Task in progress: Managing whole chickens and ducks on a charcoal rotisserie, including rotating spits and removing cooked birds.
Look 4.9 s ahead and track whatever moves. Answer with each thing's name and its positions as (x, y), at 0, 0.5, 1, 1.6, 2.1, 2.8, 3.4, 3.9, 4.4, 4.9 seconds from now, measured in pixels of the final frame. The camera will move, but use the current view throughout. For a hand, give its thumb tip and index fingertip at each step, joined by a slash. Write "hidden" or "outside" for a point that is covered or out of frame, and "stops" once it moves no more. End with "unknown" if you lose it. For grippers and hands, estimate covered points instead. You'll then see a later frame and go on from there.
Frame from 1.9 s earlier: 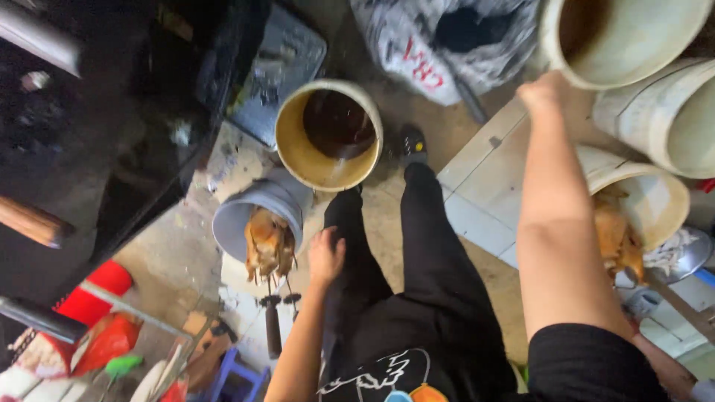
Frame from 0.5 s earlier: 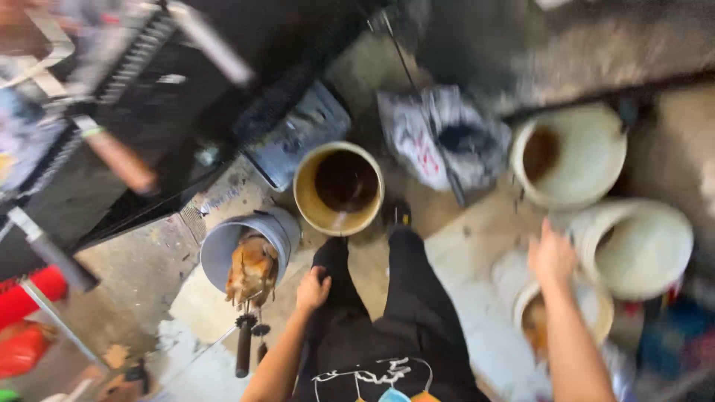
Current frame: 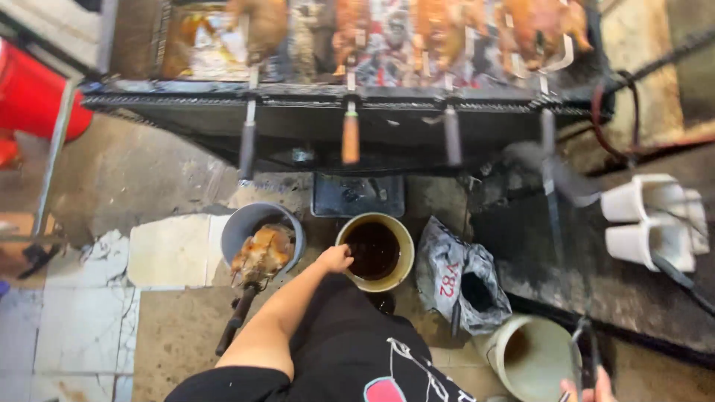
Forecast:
long metal tongs: (567, 279) (509, 149) (365, 89) (306, 64) (326, 66) (483, 262) (481, 319) (466, 298) (488, 338) (506, 325)
long black charcoal piece: (550, 170) (471, 25) (387, 31) (308, 36) (307, 55) stops
left hand: (353, 258)/(350, 253) (331, 173)/(342, 178) (294, 204)/(301, 208) (263, 211)/(272, 212) (260, 215)/(268, 215) (306, 221)/(308, 217) (336, 296)/(319, 267) (345, 296)/(333, 265) (339, 297)/(325, 274) (325, 266)/(320, 258)
right hand: (566, 379)/(588, 360) (502, 249)/(525, 221) (355, 88)/(347, 46) (322, 57)/(318, 46) (326, 48)/(333, 51) (516, 328)/(521, 289) (476, 327)/(486, 329) (463, 304)/(465, 304) (482, 377)/(497, 374) outside/(515, 390)

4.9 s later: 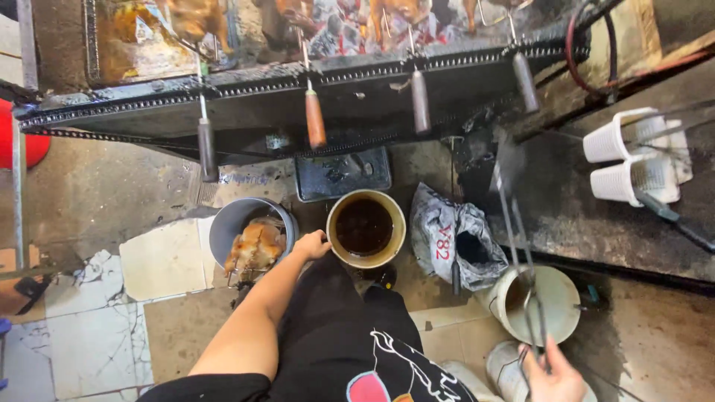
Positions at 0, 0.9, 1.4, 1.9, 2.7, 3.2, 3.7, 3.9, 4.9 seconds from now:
long metal tongs: (525, 274) (503, 88) outside (587, 266) (509, 235) stops
dark roasted bird on wooden-handled spit: (293, 13) (293, 13) (293, 13) (293, 13) (293, 13) (293, 13) outside outside (322, 36)
left hand: (332, 245)/(325, 239) (290, 271)/(289, 281) (289, 252)/(288, 258) (296, 227)/(290, 223) (324, 299)/(316, 295) (292, 337)/(286, 337) unknown
right hand: (521, 352)/(544, 335) outside outside (630, 322)/(641, 307) (450, 240)/(448, 229) (309, 174)/(322, 156) (290, 142)/(307, 125) (295, 124)/(307, 115) unknown

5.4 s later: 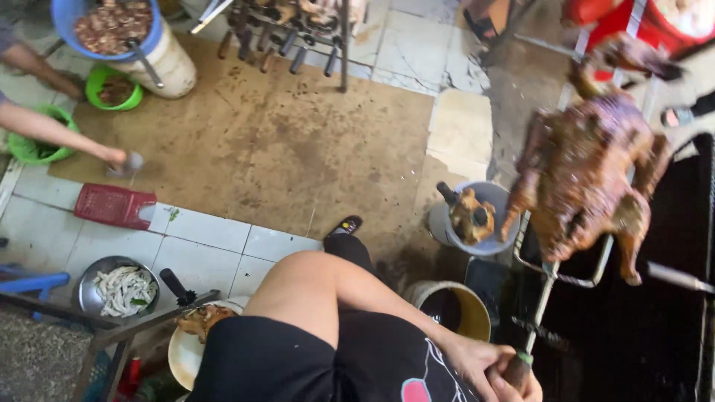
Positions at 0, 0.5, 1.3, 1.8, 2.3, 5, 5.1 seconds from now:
dark roasted bird on wooden-handled spit: (587, 168) outside outside hidden hidden hidden hidden
left hand: outside/(517, 396) (410, 139)/(422, 128) outside (356, 43)/(357, 50) (474, 265)/(475, 268) outside outside
right hand: (503, 372)/(504, 358) (398, 113)/(395, 110) outside (436, 234)/(436, 244) (419, 361)/(420, 368) unknown

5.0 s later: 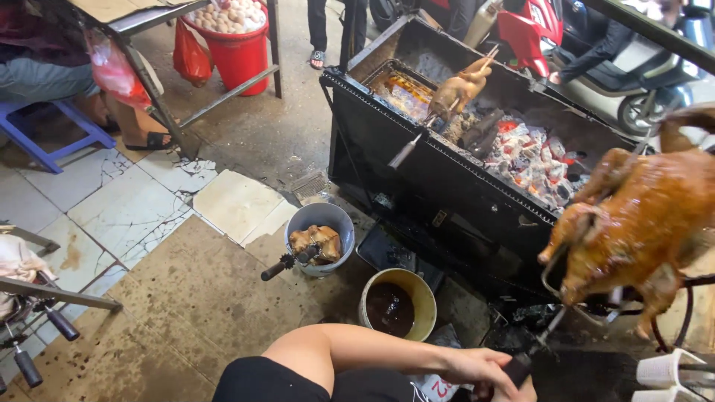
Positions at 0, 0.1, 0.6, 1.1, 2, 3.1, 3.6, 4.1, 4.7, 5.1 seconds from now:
golden duck on black-handled spit: (637, 223) (627, 222) (635, 189) (634, 182) (633, 192) (676, 203) (676, 209) (648, 218) (650, 202) (668, 224)
black-handled knife: hidden hidden hidden hidden outside (701, 254) (668, 261) outside outside outside
left hand: (509, 390)/(512, 385) (497, 371)/(502, 360) (485, 346)/(474, 352) (500, 317)/(489, 315) (507, 336)/(497, 335) (525, 344)/(515, 343) (526, 345)/(516, 344) (521, 346)/(512, 343) (512, 303)/(509, 319) (510, 299)/(512, 335)

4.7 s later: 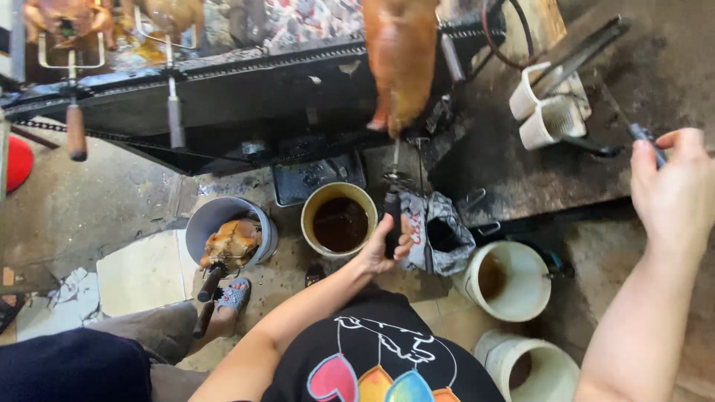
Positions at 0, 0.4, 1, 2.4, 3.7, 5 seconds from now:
dark roasted bird on wooden-handled spit: (67, 17) (67, 17) (67, 17) (67, 17) outside outside
golden duck on black-handled spit: (400, 56) (418, 59) (445, 68) outside outside outside
black-handled knife: (631, 125) (613, 130) (593, 136) stops
left hand: (391, 217)/(400, 233) (388, 214)/(412, 243) (406, 201)/(441, 206) (26, 151)/(47, 154) (126, 27)/(126, 26) (391, 56)/(367, 49)
right hand: (638, 140)/(656, 146) (578, 136)/(602, 133) (426, 208)/(434, 204) (240, 41)/(240, 46) (384, 239)/(389, 244) (443, 240)/(441, 244)

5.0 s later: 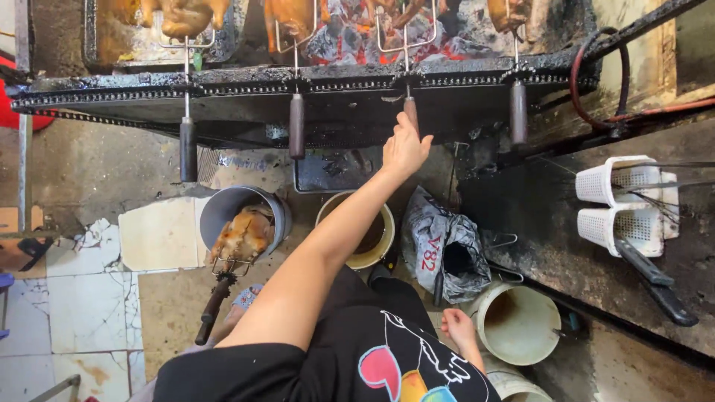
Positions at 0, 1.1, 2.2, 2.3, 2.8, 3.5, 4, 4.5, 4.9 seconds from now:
long metal tongs: (500, 257) (500, 257) (500, 257) (500, 257) (496, 253) (492, 256) (416, 46) (408, 35) (400, 52)
dark roasted bird on wooden-handled spit: (397, 11) outside stops
golden duck on black-handled spit: (293, 17) (285, 2) (292, 4) stops
left hand: (430, 137)/(404, 121) (281, 150)/(295, 153) (324, 308)/(314, 281) (327, 314)/(318, 287) (334, 320)/(326, 293) (326, 270)/(322, 266) (291, 255)/(289, 252) (289, 256)/(287, 254) (298, 246)/(297, 243)
right hand: (446, 309)/(443, 311) (422, 281)/(421, 288) (477, 286)/(478, 284) (499, 262)/(502, 258) (507, 256)/(505, 248) (535, 358)/(546, 324) (409, 85)/(414, 71) (396, 71)/(401, 65) (388, 72)/(395, 71)

